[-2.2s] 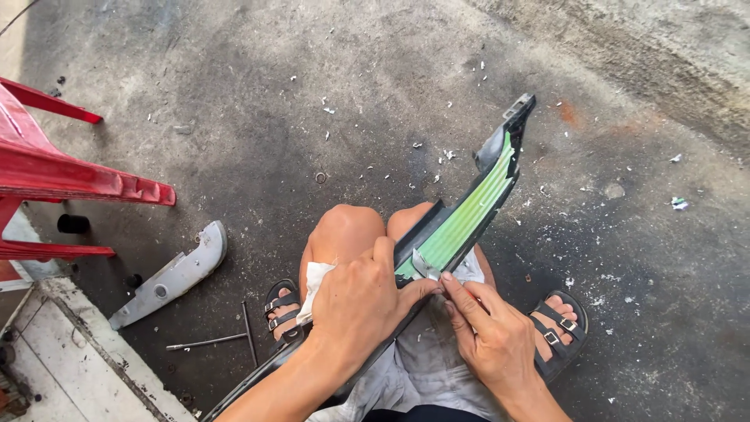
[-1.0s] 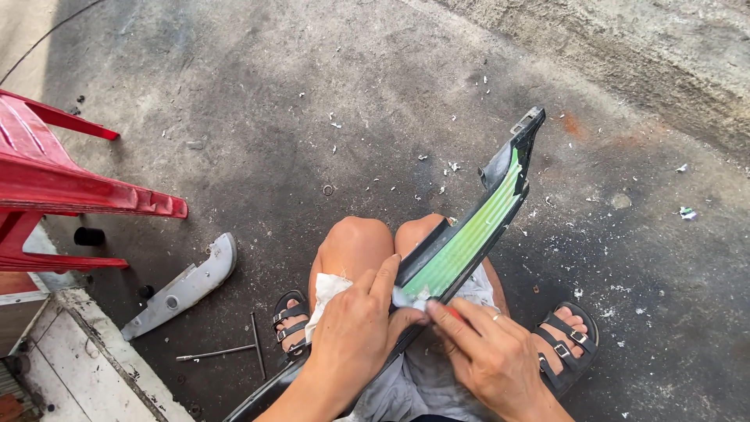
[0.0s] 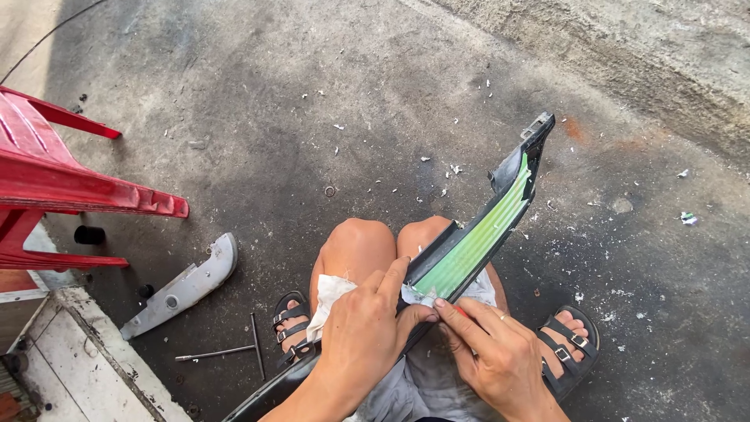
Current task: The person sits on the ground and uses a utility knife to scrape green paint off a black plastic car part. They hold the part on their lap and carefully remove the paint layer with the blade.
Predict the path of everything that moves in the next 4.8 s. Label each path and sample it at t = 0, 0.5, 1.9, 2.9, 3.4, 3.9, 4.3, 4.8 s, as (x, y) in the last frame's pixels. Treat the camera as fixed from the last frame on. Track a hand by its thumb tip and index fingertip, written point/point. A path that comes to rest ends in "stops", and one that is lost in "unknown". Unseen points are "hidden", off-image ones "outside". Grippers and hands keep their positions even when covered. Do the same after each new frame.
left hand: (428, 310)/(400, 262) (434, 299)/(395, 273) (431, 315)/(402, 262) (432, 315)/(397, 264) (439, 307)/(398, 269) (434, 319)/(401, 239) (440, 309)/(401, 240) (432, 328)/(402, 241)

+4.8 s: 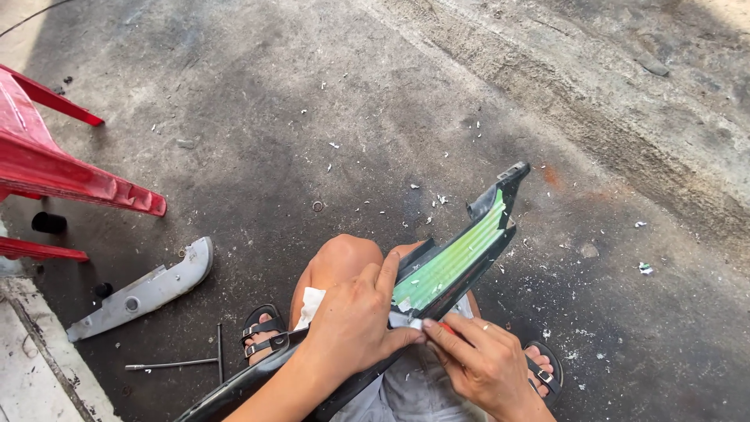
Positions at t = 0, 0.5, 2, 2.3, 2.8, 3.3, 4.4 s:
black plastic panel with green paint: (407, 294) (411, 293) (416, 295) (417, 292) (414, 288) (413, 282) (421, 286)
utility knife with red handle: (425, 325) (436, 315) (437, 320) (438, 317) (440, 311) (446, 305) (433, 317)
left hand: (417, 339)/(398, 252) (428, 321)/(406, 247) (431, 326)/(399, 252) (435, 323)/(415, 247) (436, 319)/(413, 248) (439, 309)/(397, 258) (420, 324)/(414, 244)
right hand: (435, 347)/(427, 327) (447, 337)/(438, 315) (445, 341)/(440, 320) (442, 338)/(442, 317) (443, 332)/(444, 311) (449, 324)/(450, 304) (436, 334)/(434, 316)

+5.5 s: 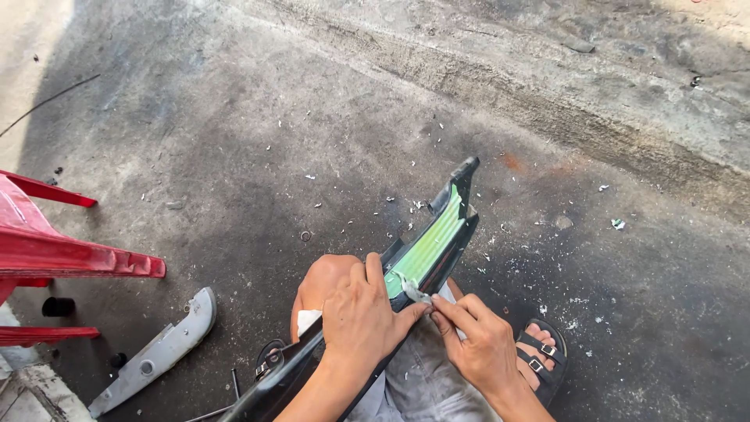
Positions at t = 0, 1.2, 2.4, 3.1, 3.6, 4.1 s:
black plastic panel with green paint: (397, 282) (389, 298) (344, 323) (338, 321) (368, 304) (386, 290)
utility knife with red handle: (432, 301) (402, 334) (428, 305) (412, 317) (407, 309) (398, 310)
left hand: (422, 306)/(371, 267) (392, 344)/(373, 259) (309, 314)/(334, 278) (304, 359)/(338, 277) (369, 335)/(352, 266) (383, 319)/(371, 258)
right hand: (437, 317)/(434, 301) (411, 347)/(406, 329) (431, 319)/(429, 301) (414, 330)/(416, 309) (408, 327)/(409, 307) (402, 328)/(398, 310)

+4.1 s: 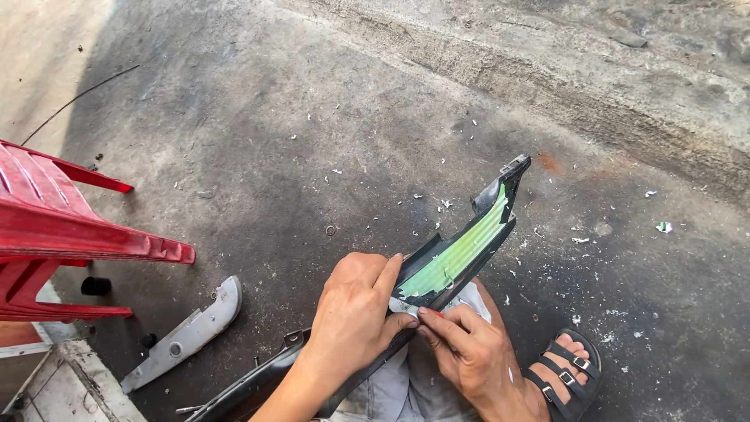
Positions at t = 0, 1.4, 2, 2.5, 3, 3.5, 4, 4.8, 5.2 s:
left hand: (405, 320)/(396, 258) (418, 307)/(399, 256) (411, 318)/(392, 260) (415, 310)/(395, 262) (416, 310)/(393, 265) (417, 317)/(393, 261) (416, 316)/(386, 260) (422, 313)/(375, 274) (400, 328)/(395, 279)
right hand: (425, 331)/(421, 312) (433, 324)/(432, 305) (426, 328)/(421, 312) (430, 325)/(426, 307) (431, 323)/(430, 306) (429, 333)/(427, 315) (431, 329)/(428, 311) (435, 326)/(436, 307) (412, 335)/(410, 319)

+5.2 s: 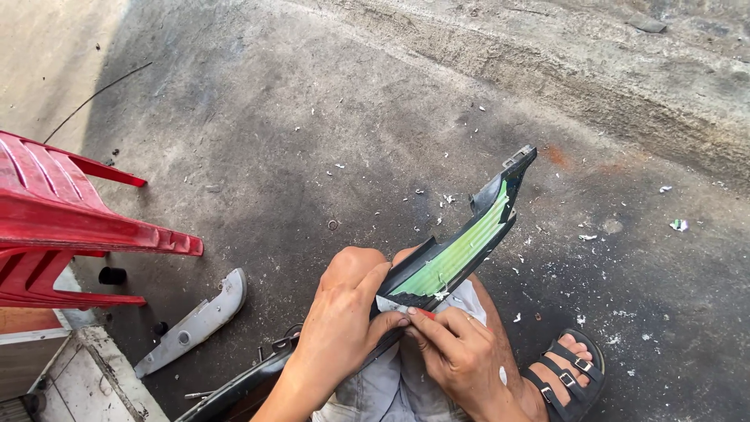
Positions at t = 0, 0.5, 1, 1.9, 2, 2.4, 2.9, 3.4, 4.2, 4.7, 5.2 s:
black plastic panel with green paint: (401, 288) (400, 280) (400, 288) (398, 284) (398, 291) (397, 279) (399, 277) (396, 278) (412, 273) (408, 275) (409, 282)
utility knife with red handle: (411, 311) (428, 301) (415, 310) (420, 309) (415, 313) (424, 301) (428, 299) (423, 300) (430, 296) (428, 297) (425, 305)
left hand: (399, 322)/(394, 273) (419, 300)/(375, 287) (405, 318)/(386, 282) (412, 311)/(382, 278) (403, 320)/(387, 274) (413, 303)/(376, 292) (415, 304)/(377, 276) (414, 303)/(377, 294) (420, 301)/(396, 265) (419, 299)/(394, 248) (414, 309)/(401, 246)
right hand: (414, 330)/(411, 314) (430, 321)/(428, 301) (417, 329)/(414, 311) (424, 328)/(421, 308) (419, 333)/(414, 314) (428, 319)/(424, 302) (430, 317)/(429, 298) (428, 316)/(425, 300) (430, 314)/(432, 298) (428, 316)/(427, 298) (426, 323)/(423, 306)

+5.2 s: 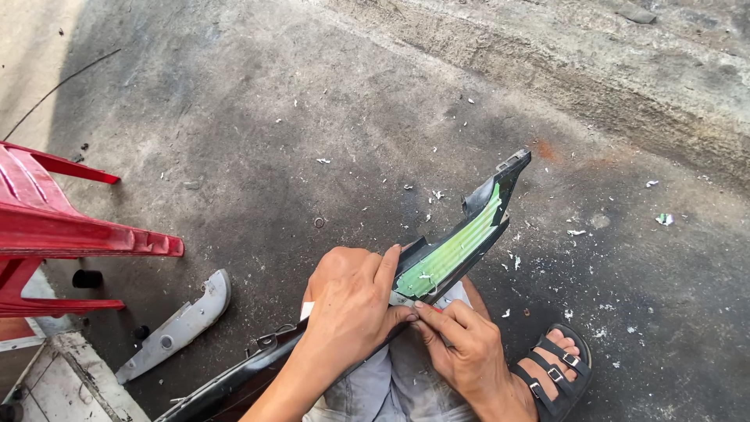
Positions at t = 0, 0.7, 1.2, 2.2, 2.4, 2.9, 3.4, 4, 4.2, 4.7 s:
utility knife with red handle: (418, 305) (422, 296) (424, 296) (428, 303) (431, 302) (434, 297) (426, 309) (429, 297) (432, 295) (432, 303)
left hand: (407, 310)/(393, 245) (409, 301)/(397, 237) (412, 299)/(395, 241) (415, 309)/(390, 243) (416, 307)/(390, 243) (419, 302)/(386, 254) (415, 316)/(390, 242) (417, 301)/(395, 247) (420, 299)/(390, 254) (420, 307)/(393, 241)
right hand: (420, 324)/(416, 306) (424, 315)/(423, 298) (425, 316)/(427, 298) (432, 320)/(429, 302) (436, 319)/(434, 302) (436, 313)/(436, 297) (430, 325)/(426, 309) (431, 313)/(430, 297) (432, 312)/(434, 296) (431, 321)/(432, 302)

